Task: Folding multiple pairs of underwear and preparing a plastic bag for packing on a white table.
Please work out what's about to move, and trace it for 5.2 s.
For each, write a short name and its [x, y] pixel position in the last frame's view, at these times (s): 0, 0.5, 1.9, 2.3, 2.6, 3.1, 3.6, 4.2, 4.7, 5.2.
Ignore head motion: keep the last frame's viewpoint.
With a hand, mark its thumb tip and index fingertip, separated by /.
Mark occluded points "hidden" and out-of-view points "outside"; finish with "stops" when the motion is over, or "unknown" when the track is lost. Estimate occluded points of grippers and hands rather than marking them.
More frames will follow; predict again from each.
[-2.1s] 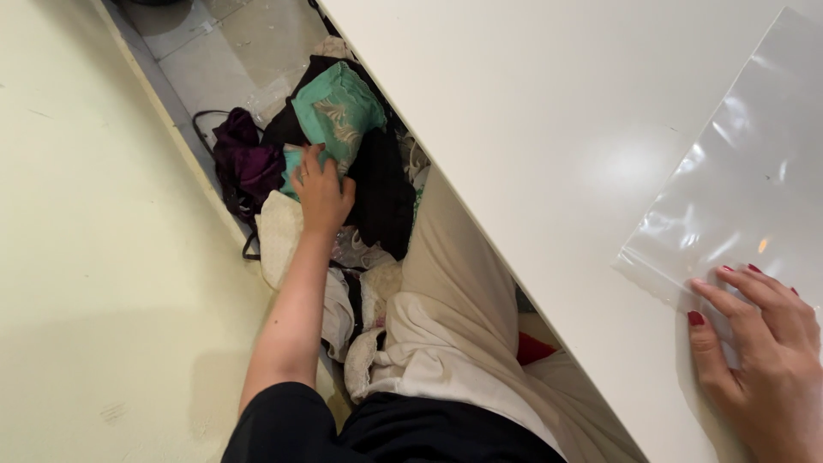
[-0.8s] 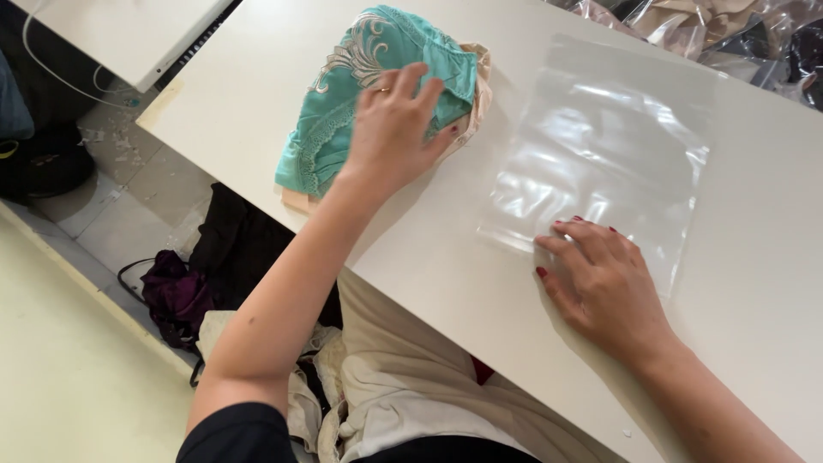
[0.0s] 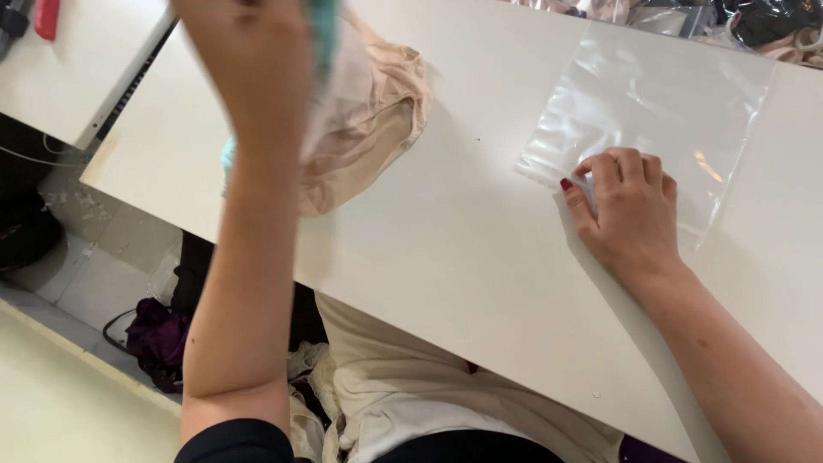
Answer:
turquoise lace underwear: [321, 39] [549, 262] [512, 246] [518, 211] [517, 207] [516, 183] [514, 177] [524, 179] [544, 197] [532, 197]
left hand: [366, 3]/[372, 13] [556, 169]/[572, 104] [463, 164]/[461, 158] [473, 100]/[464, 65] [474, 381]/[481, 334] [451, 262]/[452, 256] [445, 195]/[430, 179] [436, 92]/[429, 76] [462, 182]/[474, 185] [478, 241]/[482, 191]
right hand: [574, 191]/[583, 176] [630, 161]/[631, 141] [520, 273]/[518, 274] [507, 265]/[508, 261] [544, 226]/[538, 228] [571, 282]/[539, 230] [538, 223]/[539, 203] [473, 320]/[447, 273] [486, 312]/[475, 280] [516, 270]/[507, 241]

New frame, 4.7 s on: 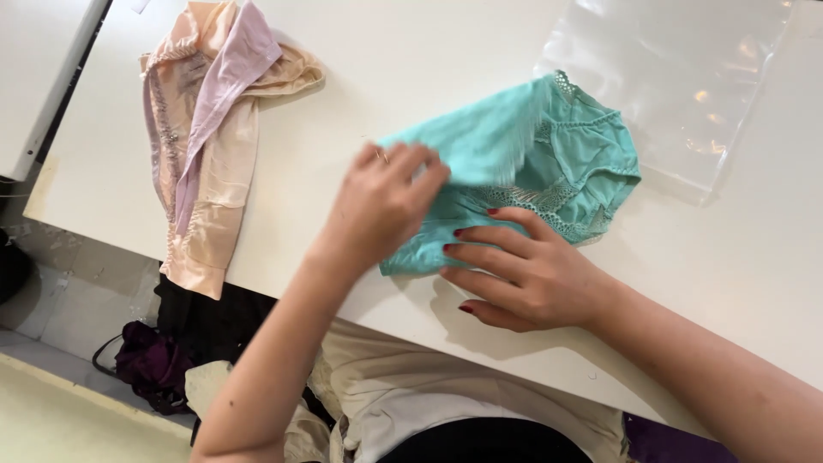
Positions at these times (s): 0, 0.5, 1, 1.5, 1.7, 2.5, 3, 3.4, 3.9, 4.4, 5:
turquoise lace underwear: [508, 174] [496, 174] [390, 191] [396, 193] [396, 193] [401, 193] [396, 194] [383, 198] [393, 190] [393, 191] [425, 203]
left hand: [419, 167]/[433, 169] [445, 228]/[443, 174] [410, 262]/[352, 215] [393, 307]/[385, 261] [381, 305]/[385, 279] [448, 302]/[419, 275] [270, 256]/[270, 247] [234, 288]/[232, 266] [398, 276]/[385, 270] [422, 299]/[413, 289] [384, 314]/[399, 278]
right hand: [459, 304]/[444, 271] [486, 257]/[473, 227] [484, 233]/[476, 207] [473, 256]/[462, 228] [451, 306]/[436, 267] [457, 274]/[448, 243] [456, 271]/[439, 222] [454, 272]/[438, 222] [453, 274]/[438, 224] [460, 256]/[450, 209] [468, 277]/[466, 243]

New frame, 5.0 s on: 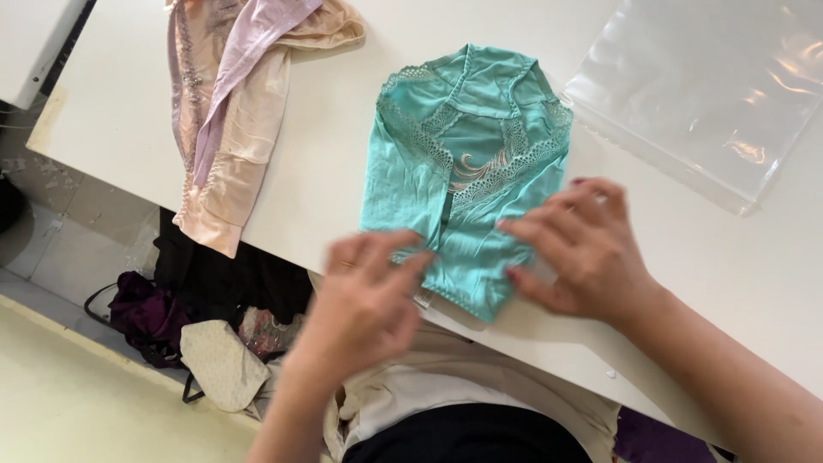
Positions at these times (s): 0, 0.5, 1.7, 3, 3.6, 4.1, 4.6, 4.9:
turquoise lace underwear: [465, 180] [464, 177] [458, 176] [466, 158] [484, 211] [476, 211] stops
left hand: [408, 290]/[430, 255] [355, 249]/[357, 249] [351, 245]/[371, 247] [381, 212]/[399, 198] [386, 188]/[363, 164] [382, 177]/[367, 151] [495, 233]/[485, 174] [494, 232]/[483, 175]
right hand: [501, 262]/[503, 226] [463, 323]/[468, 274] [508, 289]/[500, 283] [526, 222]/[520, 203] [575, 184]/[579, 162] [553, 182]/[575, 145] [508, 248]/[508, 199] [490, 252]/[481, 191]

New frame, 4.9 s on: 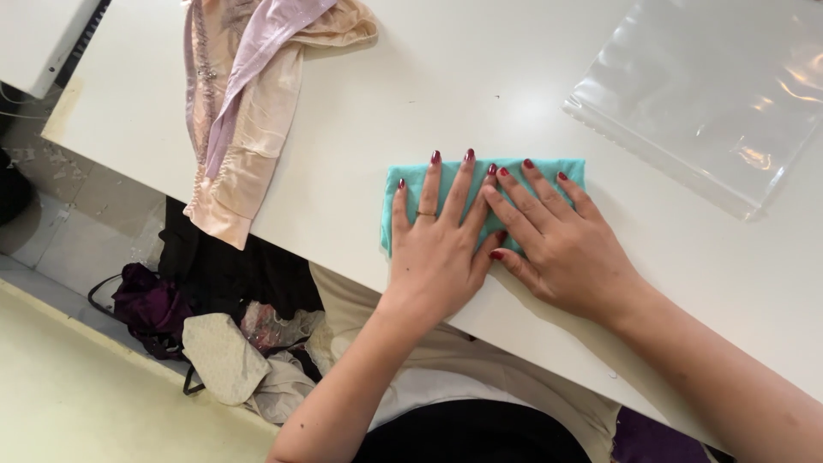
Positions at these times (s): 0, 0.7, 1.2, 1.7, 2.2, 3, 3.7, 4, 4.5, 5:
turquoise lace underwear: [484, 206] [467, 105] [514, 47] [514, 47] [514, 47] [514, 47] [514, 47] [514, 47] [510, 35] [385, 12]
lilac cotton underwear: [261, 45] [261, 45] [261, 45] [309, 29] [467, 215] [574, 276] [501, 195] [516, 212] [513, 236] [513, 216]
left hand: [499, 233]/[490, 176] [468, 129]/[429, 78] [469, 9]/outside [284, 66]/[283, 48] [504, 264]/[521, 239] [382, 213]/[396, 213] [364, 174]/[354, 155] [386, 242]/[398, 235] [540, 102]/[546, 49] [402, 44]/outside
right hand: [494, 252]/[487, 192] [512, 236]/[516, 180] [517, 233]/[518, 183] [515, 229]/[513, 185] [523, 248]/[528, 197] outside/[821, 118] [468, 313]/[470, 277] [544, 308]/[544, 298] [501, 258]/[523, 238] [494, 273]/[500, 219]

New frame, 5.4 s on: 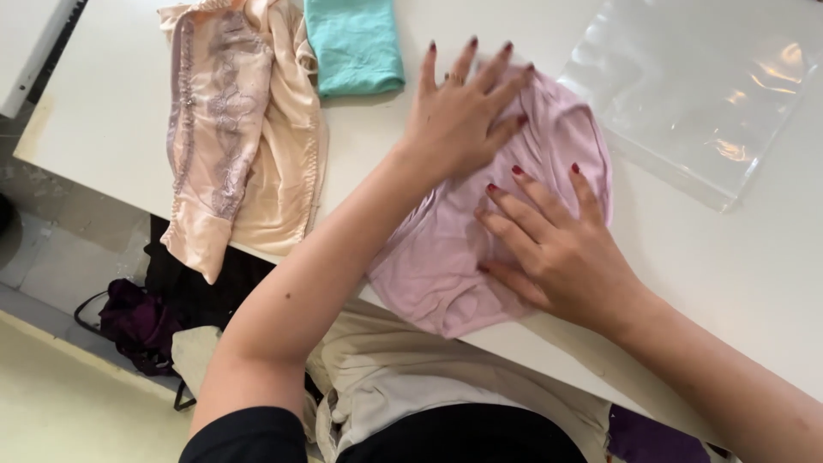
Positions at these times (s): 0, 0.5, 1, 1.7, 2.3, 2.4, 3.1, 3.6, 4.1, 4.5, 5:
lilac cotton underwear: [489, 206] [504, 153] [499, 157] [506, 166] [516, 162] [517, 156] [521, 154] [520, 151] [523, 165] [524, 162] [527, 171]
left hand: [528, 116]/[533, 65] [430, 235]/[426, 208] [423, 270]/[429, 269] [440, 235]/[437, 207] [460, 103]/[456, 70] [463, 84]/[452, 58] [454, 72]/[448, 59] [462, 86]/[473, 57] [456, 124]/[471, 130] [469, 107]/[481, 110] [480, 133]/[501, 107]
right hand: [483, 269]/[484, 216] [465, 297]/[484, 260] [504, 272]/[499, 263] [519, 228]/[524, 195] [463, 302]/[443, 242] [465, 297]/[447, 235] [469, 293]/[452, 229] stops

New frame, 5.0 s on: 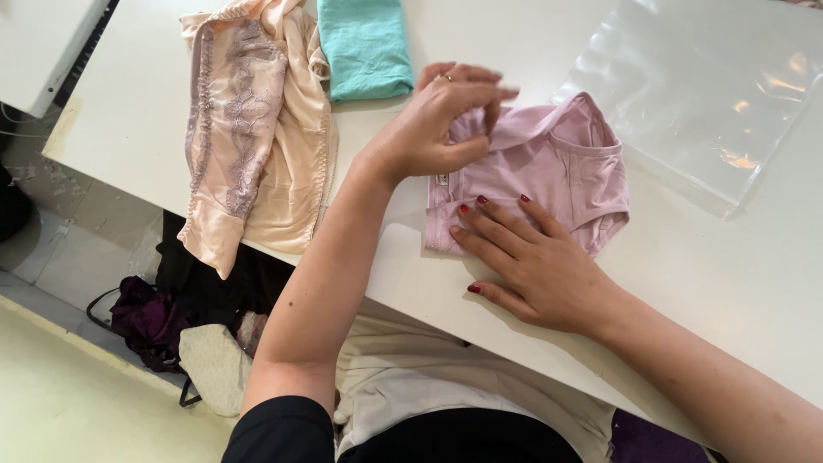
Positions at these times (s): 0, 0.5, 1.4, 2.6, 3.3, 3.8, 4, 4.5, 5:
lilac cotton underwear: [530, 174] [534, 177] [527, 164] [536, 119] [545, 113] [535, 121] [534, 120] [528, 115] [554, 130]
left hand: [484, 137]/[505, 112] [526, 157]/[544, 106] [461, 110]/[459, 92] [433, 139]/[454, 136] [472, 125]/[474, 124] [451, 138]/[466, 107] [446, 137]/[459, 100] [448, 155]/[471, 121] [465, 90]/[480, 81]
right hand: [471, 288]/[454, 230] [471, 288]/[455, 230] [485, 279]/[460, 222] [571, 201]/[552, 191] [591, 181]/[577, 173] [590, 163]/[629, 126] [595, 163]/[628, 129] [584, 177]/[577, 150] [633, 146]/[646, 124]

